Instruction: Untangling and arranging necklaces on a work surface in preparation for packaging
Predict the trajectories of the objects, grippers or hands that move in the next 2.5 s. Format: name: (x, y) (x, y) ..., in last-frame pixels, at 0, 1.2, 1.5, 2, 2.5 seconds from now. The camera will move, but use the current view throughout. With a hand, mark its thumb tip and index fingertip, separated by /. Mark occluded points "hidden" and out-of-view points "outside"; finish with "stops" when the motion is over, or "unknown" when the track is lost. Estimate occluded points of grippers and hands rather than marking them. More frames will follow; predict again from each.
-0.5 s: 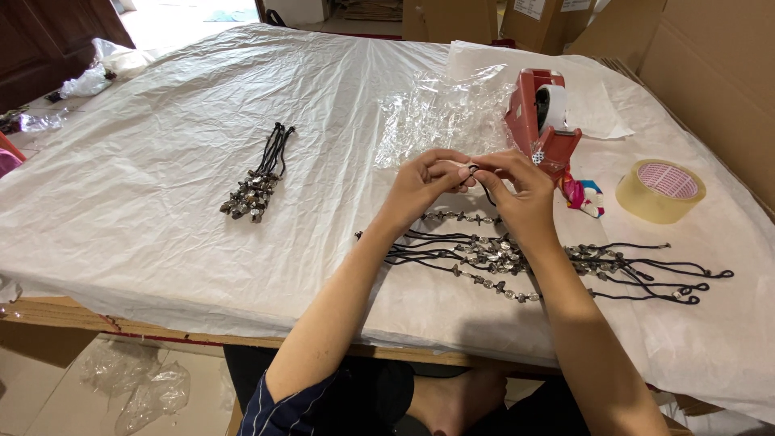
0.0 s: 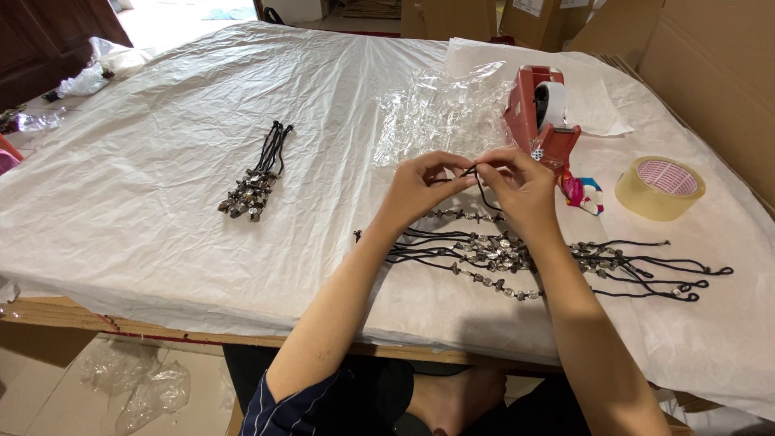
left hand: (475, 182)/(471, 164) (464, 182)/(463, 167) (465, 179)/(464, 165) (462, 180)/(465, 174) (463, 180)/(461, 177)
right hand: (479, 164)/(480, 159) (472, 178)/(473, 162) (475, 179)/(476, 165) (479, 179)/(475, 168) (464, 177)/(468, 170)

